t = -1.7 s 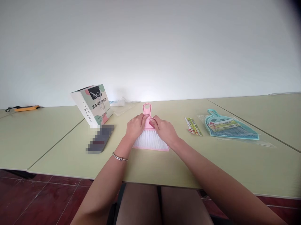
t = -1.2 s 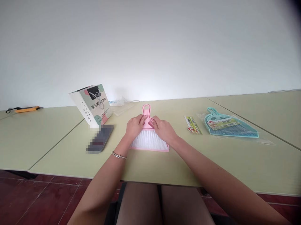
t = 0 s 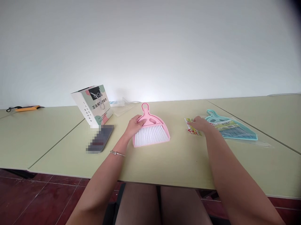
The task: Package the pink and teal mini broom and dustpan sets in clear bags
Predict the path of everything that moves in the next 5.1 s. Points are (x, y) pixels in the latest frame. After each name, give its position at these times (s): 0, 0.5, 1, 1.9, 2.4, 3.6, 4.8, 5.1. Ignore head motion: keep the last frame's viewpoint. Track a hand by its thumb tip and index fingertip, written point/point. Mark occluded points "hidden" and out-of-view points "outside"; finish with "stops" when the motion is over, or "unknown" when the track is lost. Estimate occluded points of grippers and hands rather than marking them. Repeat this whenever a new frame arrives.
pink mini broom: (149, 126) (149, 126) (146, 122) (143, 118) (143, 117) (166, 118) (168, 120) (163, 127)
pink dustpan: (150, 129) (150, 129) (147, 125) (145, 119) (145, 120) (169, 121) (171, 124) (165, 130)
yellow-green label card: (192, 128) (192, 128) (182, 121) (143, 134) (143, 125) (172, 121) (174, 123) (168, 129)
clear plastic bag: (123, 106) (123, 106) (123, 106) (123, 106) (123, 106) (123, 106) (132, 117) (132, 116)
left hand: (147, 119)/(146, 119) (146, 119)/(145, 120) (141, 116)/(140, 117) (136, 117)/(137, 118) (141, 115)/(142, 116) (134, 113)/(133, 115) (143, 118)/(140, 116) (135, 119)/(138, 119)
right hand: (186, 120)/(190, 119) (187, 130)/(194, 119) (181, 118)/(184, 110) (141, 141)/(139, 123) (145, 133)/(148, 119) (172, 117)/(169, 115) (174, 119)/(172, 118) (168, 124)/(166, 123)

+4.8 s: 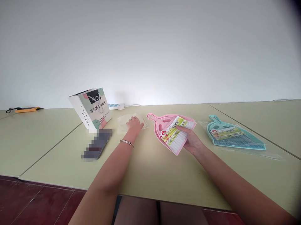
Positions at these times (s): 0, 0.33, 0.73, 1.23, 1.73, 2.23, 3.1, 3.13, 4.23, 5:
pink mini broom: (168, 127) (163, 134) (162, 129) (163, 127) (163, 125) (162, 125) (154, 129) (154, 129) (152, 128) (153, 114)
pink dustpan: (171, 131) (165, 138) (165, 133) (165, 132) (165, 130) (164, 130) (155, 134) (156, 134) (153, 131) (155, 119)
yellow-green label card: (175, 131) (168, 138) (165, 134) (166, 134) (166, 132) (164, 132) (155, 137) (156, 137) (153, 130) (154, 120)
clear plastic bag: (131, 122) (130, 121) (141, 119) (151, 120) (156, 118) (154, 121) (152, 125) (153, 125) (152, 129) (154, 121)
left hand: (143, 124)/(139, 121) (134, 125)/(137, 125) (144, 131)/(146, 133) (153, 135)/(154, 134) (154, 136)/(155, 134) (154, 132)/(155, 131) (148, 140)/(147, 133) (148, 140)/(147, 133) (146, 138)/(144, 132) (144, 134)/(145, 129)
right hand: (174, 126)/(173, 124) (168, 131)/(166, 130) (166, 130)/(165, 128) (167, 131)/(167, 128) (168, 130)/(168, 126) (166, 132)/(167, 128) (165, 134)/(162, 133) (165, 135)/(163, 133) (165, 137)/(165, 135) (169, 130)/(167, 125)

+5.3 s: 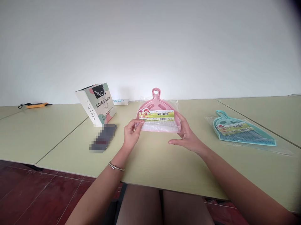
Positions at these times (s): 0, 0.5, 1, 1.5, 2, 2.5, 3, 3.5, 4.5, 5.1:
pink mini broom: (158, 109) (162, 111) (159, 118) (158, 120) (157, 121) (150, 119) (162, 121) (159, 124) (152, 113) (158, 118)
pink dustpan: (159, 114) (162, 115) (160, 122) (159, 124) (158, 126) (153, 124) (166, 125) (162, 126) (148, 113) (132, 115)
yellow-green label card: (157, 116) (162, 118) (160, 126) (160, 128) (160, 127) (154, 125) (169, 128) (173, 130) (191, 130) (191, 130)
clear plastic bag: (159, 115) (163, 116) (160, 119) (159, 122) (157, 123) (152, 121) (139, 104) (122, 114) stops
left hand: (144, 123)/(144, 123) (151, 129)/(147, 129) (153, 133)/(147, 122) (153, 135)/(152, 126) (151, 133)/(151, 129) (143, 121)/(139, 116) (129, 110)/(127, 113) (152, 117)/(154, 117) (152, 119)/(149, 110) (135, 114)/(129, 111)
right hand: (170, 138)/(175, 111) (177, 123)/(176, 123) (175, 128)/(175, 125) (165, 134)/(173, 125) (170, 129)/(172, 123) (170, 126)/(171, 136) (174, 128)/(174, 124) (177, 123)/(172, 124) (156, 118)/(152, 113) (163, 123)/(160, 126)

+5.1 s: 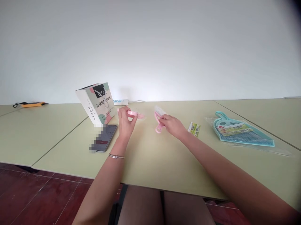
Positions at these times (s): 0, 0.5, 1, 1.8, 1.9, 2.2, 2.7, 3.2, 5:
pink mini broom: (160, 119) (160, 128) stops
pink dustpan: (135, 115) (136, 118) (137, 123) stops
yellow-green label card: (234, 129) (234, 129) (229, 126) (155, 120) (154, 118) (161, 117) (172, 116) (167, 124) hidden
clear plastic bag: (244, 134) (244, 134) (236, 132) (158, 125) (155, 123) (151, 120) (120, 109) (129, 110) (129, 110)
teal mini broom: (234, 128) (234, 128) (231, 126) (155, 120) (154, 118) (152, 119) (169, 114) (164, 122) (168, 123)
teal dustpan: (239, 132) (239, 132) (234, 130) (158, 123) (156, 121) (153, 122) (170, 118) (163, 126) (135, 119)
left hand: (137, 114)/(131, 111) (135, 131)/(140, 125) (138, 123)/(143, 115) (143, 115)/(139, 118) (142, 114)/(138, 118) (142, 111)/(142, 120) (116, 108)/(109, 109) (152, 116)/(151, 109) (145, 124)/(133, 119)
right hand: (164, 123)/(161, 126) (188, 118)/(183, 116) (235, 122)/(245, 123) (175, 114)/(178, 117) (173, 119)/(175, 122) (166, 128)/(171, 126) (178, 124)/(184, 120) (175, 122)/(175, 124) (170, 125)/(161, 119)

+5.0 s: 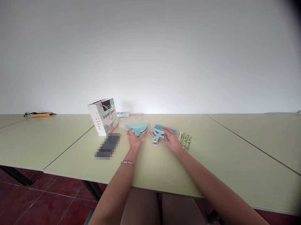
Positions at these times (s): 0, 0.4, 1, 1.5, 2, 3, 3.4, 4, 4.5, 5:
teal mini broom: (161, 132) (160, 133) (165, 131) (165, 131) (165, 131) (165, 130) (182, 122) (158, 142) stops
teal dustpan: (136, 129) (135, 128) (137, 133) (154, 149) (158, 142) (158, 143) (158, 143) (148, 146) (157, 144) (158, 144)
left hand: (144, 134)/(135, 129) (134, 130)/(128, 130) (114, 124)/(120, 123) (140, 124)/(145, 125) (152, 134)/(152, 131) stops
right hand: (165, 135)/(158, 129) (169, 132)/(164, 128) (173, 127)/(170, 124) (157, 139)/(156, 136) (166, 129)/(163, 136) (170, 134)/(166, 134) (196, 120)/(193, 119) (163, 133)/(162, 136) (160, 132)/(163, 135) (161, 131)/(160, 133)

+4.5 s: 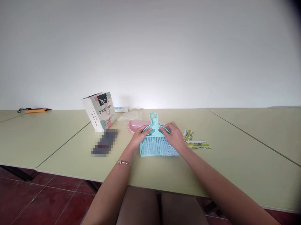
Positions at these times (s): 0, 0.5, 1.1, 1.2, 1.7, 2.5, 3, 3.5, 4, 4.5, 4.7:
yellow-green label card: (199, 145) (199, 145) (199, 145) (199, 145) (199, 145) (195, 144) (176, 130) (158, 138) (157, 138) (154, 126) (160, 131)
teal mini broom: (157, 136) (157, 137) (157, 138) (158, 138) (157, 138) (156, 137) (155, 135) (155, 131) (157, 130) (153, 122) (158, 126)
teal dustpan: (157, 140) (158, 141) (158, 143) (158, 143) (157, 143) (157, 141) (157, 139) (155, 135) (155, 135) (153, 126) (159, 130)
left hand: (152, 128)/(153, 126) (151, 128)/(153, 127) (150, 130)/(152, 131) (150, 130)/(152, 131) (149, 130)/(152, 131) (148, 129)/(150, 130) (148, 127)/(150, 131) (146, 124)/(148, 125) (156, 135)/(150, 124) (149, 124)/(142, 119) (156, 128)/(148, 121)
right hand: (161, 127)/(163, 131) (161, 126)/(160, 128) (161, 130)/(158, 131) (161, 130)/(158, 131) (159, 130)/(158, 132) (198, 145)/(203, 145) (182, 128)/(182, 128) (160, 135)/(163, 135) (159, 135)/(163, 135) (166, 124)/(172, 119) (161, 127)/(161, 125)

